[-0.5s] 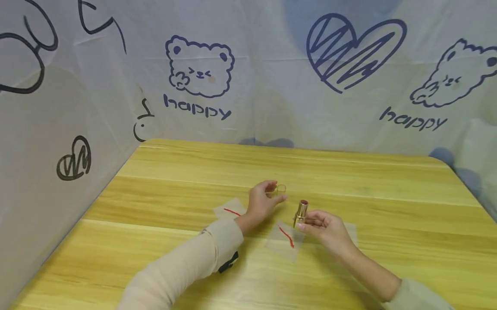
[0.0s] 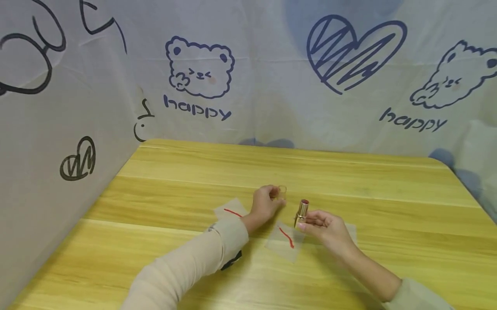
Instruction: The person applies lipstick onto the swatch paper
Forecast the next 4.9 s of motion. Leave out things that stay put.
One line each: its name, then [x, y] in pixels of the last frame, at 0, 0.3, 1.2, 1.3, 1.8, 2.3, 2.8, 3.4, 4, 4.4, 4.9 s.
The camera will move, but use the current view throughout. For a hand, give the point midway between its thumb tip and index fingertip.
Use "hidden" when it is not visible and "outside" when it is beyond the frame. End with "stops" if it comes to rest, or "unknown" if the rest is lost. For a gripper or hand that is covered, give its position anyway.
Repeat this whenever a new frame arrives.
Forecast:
gold lipstick tube: [301, 214] [302, 213] [303, 210] [302, 210] [302, 208] [297, 218] [290, 228] [288, 236] stops
clear lipstick cap: [281, 194] [281, 194] [272, 191] [270, 192] [271, 200] [267, 213] [265, 227] [267, 232] [275, 235] stops
left hand: [280, 194] [279, 195] [273, 193] [271, 194] [270, 202] [264, 214] [263, 224] [263, 228] [268, 230] stops
right hand: [295, 217] [296, 216] [296, 211] [296, 211] [296, 211] [293, 222] [289, 229] [287, 232] stops

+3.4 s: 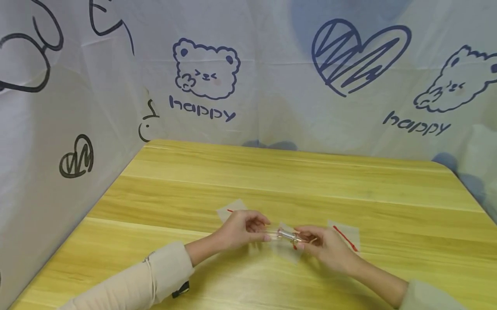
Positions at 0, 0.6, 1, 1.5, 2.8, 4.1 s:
gold lipstick tube: [291, 237] [289, 239] [289, 239] [289, 238] [289, 206] [285, 198]
clear lipstick cap: [271, 232] [279, 235] [281, 235] [281, 234] [287, 196] [286, 190]
left hand: [267, 228] [272, 230] [274, 229] [275, 228] [283, 188] [284, 183]
right hand: [290, 233] [289, 235] [289, 234] [289, 234] [286, 209] [282, 199]

